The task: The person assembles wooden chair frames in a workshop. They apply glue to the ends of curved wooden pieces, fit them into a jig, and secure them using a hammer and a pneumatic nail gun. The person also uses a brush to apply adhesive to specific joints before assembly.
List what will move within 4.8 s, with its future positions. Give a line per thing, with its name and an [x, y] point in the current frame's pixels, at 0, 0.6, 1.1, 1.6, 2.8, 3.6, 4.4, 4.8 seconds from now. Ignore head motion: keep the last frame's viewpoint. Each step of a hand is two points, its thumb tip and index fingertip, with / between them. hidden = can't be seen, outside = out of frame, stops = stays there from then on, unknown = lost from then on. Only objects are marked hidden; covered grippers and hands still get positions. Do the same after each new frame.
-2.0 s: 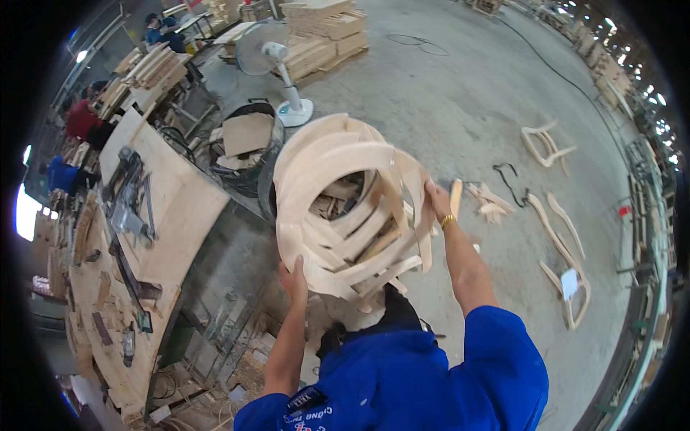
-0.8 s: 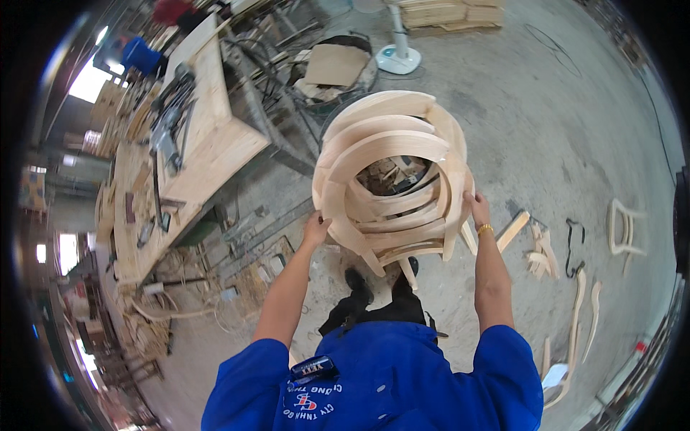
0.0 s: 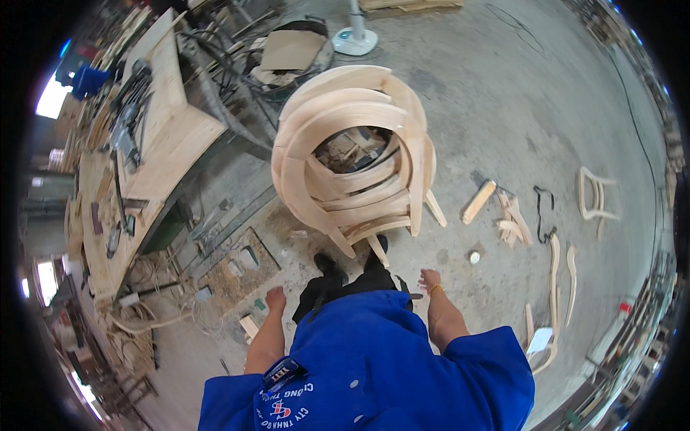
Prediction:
left hand: [282, 278]/[282, 283] [293, 255]/[296, 259] [292, 334]/[287, 331] [414, 329]/[412, 330] [577, 409]/[573, 412] [613, 368]/[616, 362] [633, 356]/[632, 355] [631, 359]/[631, 355]
right hand: [418, 265]/[418, 267] [416, 259]/[419, 253] [418, 348]/[419, 344] [468, 364]/[467, 360] [583, 407]/[585, 404] [614, 382]/[615, 379] [623, 371]/[622, 371] [624, 378]/[624, 377]

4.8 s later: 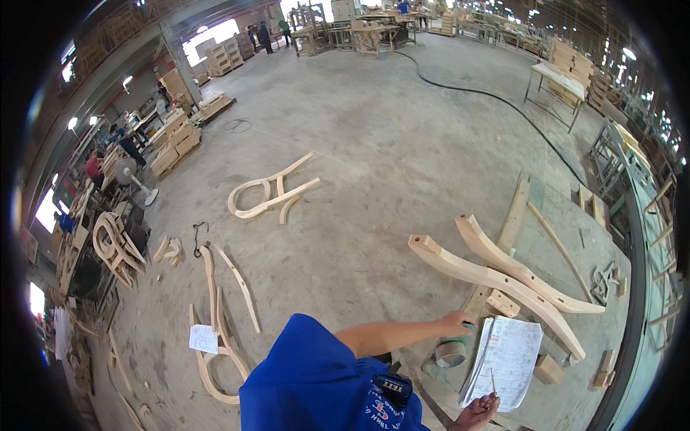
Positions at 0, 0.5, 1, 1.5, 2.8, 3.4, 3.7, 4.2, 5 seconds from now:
glue cup with green base: [450, 352] [441, 318] [302, 252] [259, 272] [286, 251] [323, 244] [347, 250] [395, 288] [455, 347]
thin wooden glue brush: [493, 385] [503, 382] [440, 351] [385, 352] [404, 336] [407, 308] [414, 305] [422, 333] [487, 355]
left hand: [470, 335]/[473, 325] [441, 286]/[453, 282] [296, 178]/[336, 186] [254, 190]/[321, 197] [205, 222]/[274, 182] [235, 209]/[311, 179] [295, 204]/[347, 199] [362, 234]/[393, 247] [440, 324]/[440, 325]
right hand: [499, 400]/[495, 396] [511, 394]/[506, 389] [438, 359]/[455, 364] [372, 338]/[374, 333] [389, 325]/[389, 327] [414, 313]/[414, 306] [430, 312]/[434, 308] [436, 339]/[435, 339] [492, 362]/[492, 363]

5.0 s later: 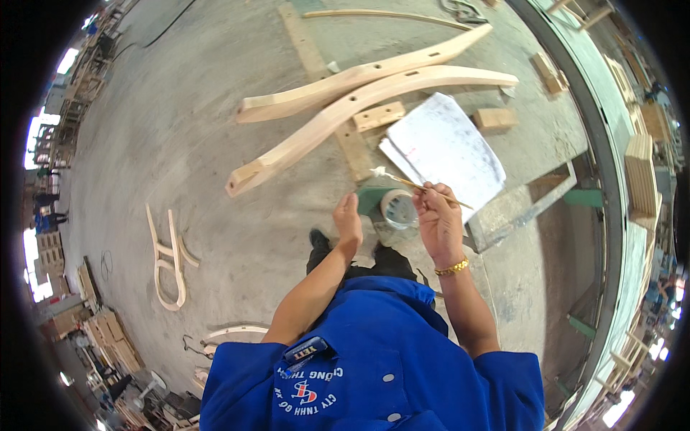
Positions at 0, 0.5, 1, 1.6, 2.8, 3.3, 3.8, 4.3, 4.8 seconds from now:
thin wooden glue brush: [422, 187] [289, 201] [256, 191] [241, 224] [251, 228] [253, 231] [244, 232] [250, 234] [251, 235]
left hand: [353, 192]/[356, 190] [262, 199]/[249, 174] [247, 160]/[251, 141] [212, 144]/[219, 143] [257, 168]/[272, 188] stops
right hand: [434, 188]/[435, 188] [298, 204]/[302, 204] [260, 190]/[263, 190] [244, 241]/[245, 238] [252, 241]/[255, 244] [256, 248]/[259, 250] [246, 245]/[249, 249] [250, 251]/[255, 253] [253, 248]/[259, 251]

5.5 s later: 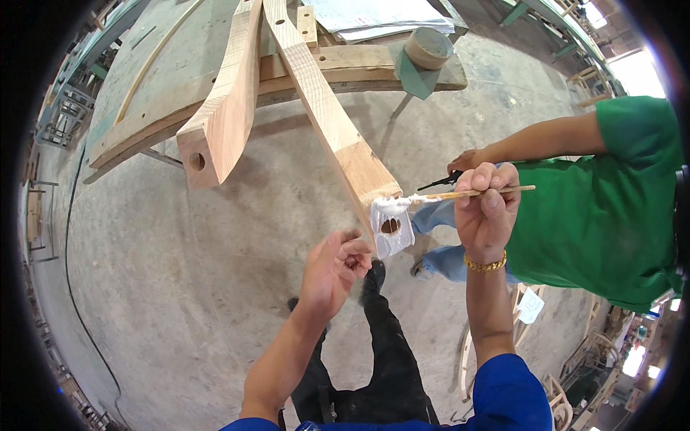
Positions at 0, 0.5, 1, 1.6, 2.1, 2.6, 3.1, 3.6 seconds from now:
thin wooden glue brush: [458, 195] [456, 215] [490, 230] [495, 310] [515, 284] [452, 263] [372, 297] [257, 358]
left hand: [328, 231]/[358, 231] [330, 240]/[357, 239] [292, 265]/[315, 263] [249, 299]/[265, 302] [245, 296]/[261, 299] [250, 255]/[268, 259] [183, 159]/[223, 174] [233, 114]/[273, 148]
right hand: [490, 196]/[496, 184] [486, 219]/[498, 212] [531, 235]/[533, 222] [465, 287]/[483, 300] [531, 278]/[535, 281] [455, 271]/[454, 269] [390, 302]/[384, 299] [287, 396]/[277, 387]

